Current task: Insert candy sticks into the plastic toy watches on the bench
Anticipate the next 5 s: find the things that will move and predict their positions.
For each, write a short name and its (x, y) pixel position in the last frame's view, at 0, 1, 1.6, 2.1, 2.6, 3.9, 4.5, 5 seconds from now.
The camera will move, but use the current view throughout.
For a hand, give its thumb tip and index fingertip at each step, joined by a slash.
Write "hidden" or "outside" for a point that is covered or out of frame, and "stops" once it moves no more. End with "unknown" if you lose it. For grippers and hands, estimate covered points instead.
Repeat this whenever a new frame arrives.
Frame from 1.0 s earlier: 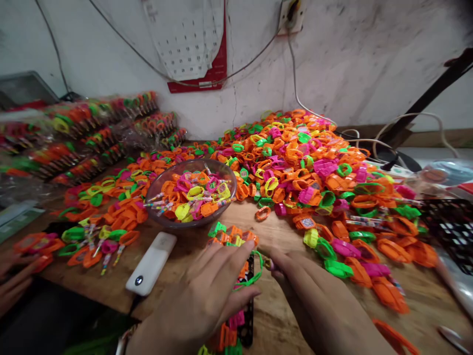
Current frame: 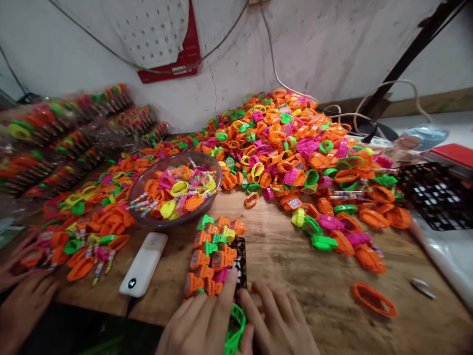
green toy watch: (235, 330) (239, 247) (235, 239) (229, 236) stops
green toy watch: (324, 243) (324, 243) (324, 243) (324, 243) (326, 237) (267, 286) (244, 338) (237, 337)
wrapped candy stick: hidden hidden hidden hidden hidden (289, 289) (263, 335) (256, 332)
left hand: (243, 319)/(241, 271) (234, 270)/(238, 255) (231, 262)/(240, 242) (280, 266)/(291, 245) (332, 245)/(326, 237) (276, 303)/(276, 257) (252, 348)/(250, 286) (246, 333)/(247, 277)
right hand: (258, 312)/(243, 291) (240, 255)/(233, 257) (240, 252)/(232, 245) (394, 236)/(385, 225) (384, 232)/(380, 231) (306, 304)/(286, 280) (273, 337)/(266, 327) (256, 336)/(261, 343)

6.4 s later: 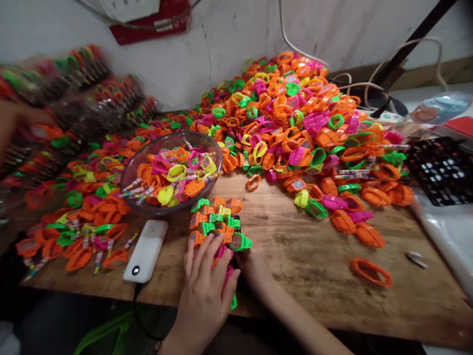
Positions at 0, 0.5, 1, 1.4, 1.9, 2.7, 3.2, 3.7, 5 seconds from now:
green toy watch: (239, 242) (236, 246) (228, 248) (228, 241) (233, 240) stops
orange toy watch: (253, 182) (253, 182) (253, 182) (253, 182) (253, 182) (258, 180) (290, 227) (299, 263) (269, 244)
left hand: (229, 268)/(233, 252) (221, 239)/(216, 218) (210, 240)/(216, 219) (217, 250)/(217, 226) (220, 251)/(211, 224) (262, 186)/(258, 177) (306, 232)/(281, 218) (314, 268)/(287, 255) (279, 254)/(252, 227)
right hand: (233, 247)/(227, 247) (247, 253)/(235, 236) (238, 257)/(224, 239) (232, 250)/(232, 247) (242, 254)/(230, 242) (389, 201)/(373, 195) (400, 224)/(386, 214) (380, 189)/(366, 180) (340, 254)/(341, 238)

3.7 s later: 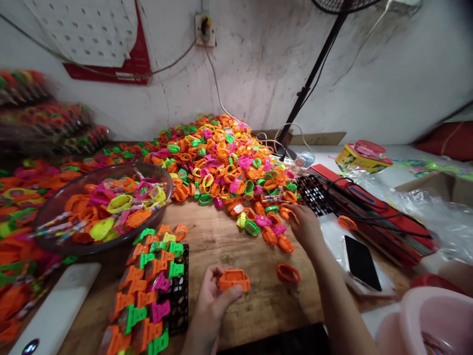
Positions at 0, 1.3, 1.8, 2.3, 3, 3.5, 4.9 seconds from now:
orange toy watch: (234, 281) (200, 264) (201, 267) (205, 271) (201, 276) (198, 288) (183, 299)
wrapped candy stick: hidden (232, 259) (226, 265) (230, 266) (218, 273) hidden hidden
left hand: (241, 281)/(225, 276) (201, 267)/(189, 250) (209, 275)/(200, 272) (210, 283)/(204, 274) (210, 279)/(205, 272) (204, 291)/(203, 274) (165, 306)/(166, 281)
right hand: (288, 213)/(281, 207) (241, 259)/(242, 247) (237, 281)/(223, 258) (222, 284)/(222, 257) (218, 286)/(216, 264) (215, 292)/(211, 284) (178, 300)/(172, 311)

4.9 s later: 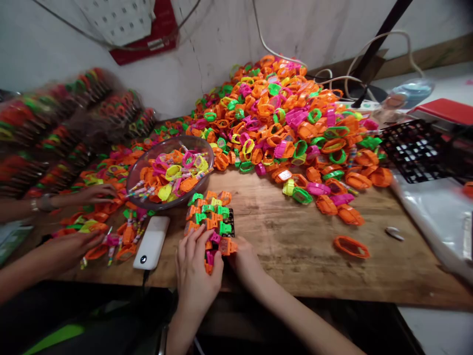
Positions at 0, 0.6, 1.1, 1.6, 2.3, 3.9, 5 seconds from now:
yellow toy watch: (288, 186) (288, 186) (288, 186) (288, 186) (288, 186) (288, 186) (266, 205)
left hand: (214, 249)/(213, 232) (212, 255)/(213, 233) (214, 256)/(213, 230) (214, 258)/(214, 228) (214, 231)/(211, 228) (220, 237)/(221, 234) (273, 211)/(255, 192)
right hand: (224, 246)/(220, 253) (218, 247)/(213, 248) (232, 259)/(223, 251) (235, 266)/(222, 253) (230, 261)/(220, 245) (222, 241)/(220, 244) (340, 177)/(340, 185)

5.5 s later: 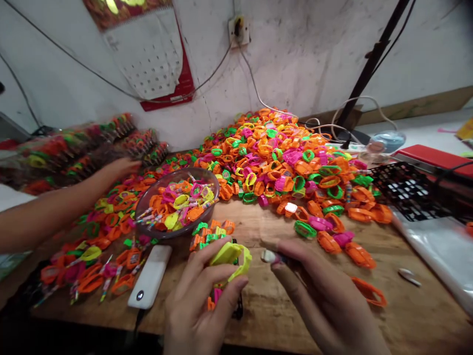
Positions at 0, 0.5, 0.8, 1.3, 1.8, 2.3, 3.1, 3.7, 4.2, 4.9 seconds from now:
yellow toy watch: (231, 260) (232, 264) (236, 269) outside (245, 312) (241, 314) (236, 303) (235, 298) stops
green toy watch: (305, 230) (305, 230) (305, 230) (305, 230) (305, 230) (305, 230) (305, 230) (305, 230) (305, 230) (299, 242)
wrapped candy stick: (270, 256) (252, 257) hidden hidden hidden hidden hidden hidden hidden hidden
right hand: (276, 275)/(262, 253) (258, 269)/(243, 250) (259, 273)/(247, 265) (268, 341)/(249, 324) (238, 310)/(228, 303) (236, 308)/(225, 306) (238, 315)/(226, 297) (258, 295)/(251, 267) (374, 220)/(358, 206) (346, 181)/(340, 181)

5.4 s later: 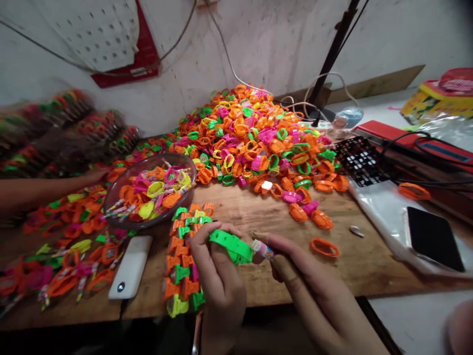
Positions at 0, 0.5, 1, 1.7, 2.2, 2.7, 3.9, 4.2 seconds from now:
green toy watch: (231, 247) (226, 265) (224, 349) (224, 297) (221, 292) (218, 283) (218, 283) hidden
pink toy watch: (293, 197) (293, 197) (293, 197) (293, 197) (293, 197) (293, 197) (268, 219) (236, 235)
wrapped candy stick: (262, 250) (249, 267) hidden hidden hidden hidden hidden hidden
wrapped candy stick: hidden hidden hidden hidden hidden hidden (302, 207) (276, 215)
left hand: (217, 240)/(222, 226) (223, 262)/(224, 241) (231, 350)/(233, 335) (211, 296)/(204, 259) (227, 292)/(207, 254) unknown
right hand: (275, 267)/(257, 239) (241, 280)/(244, 282) (239, 332)/(228, 329) (225, 293)/(217, 288) (222, 291)/(217, 282) (332, 167)/(325, 163) (297, 208)/(292, 201) (280, 213)/(276, 192)

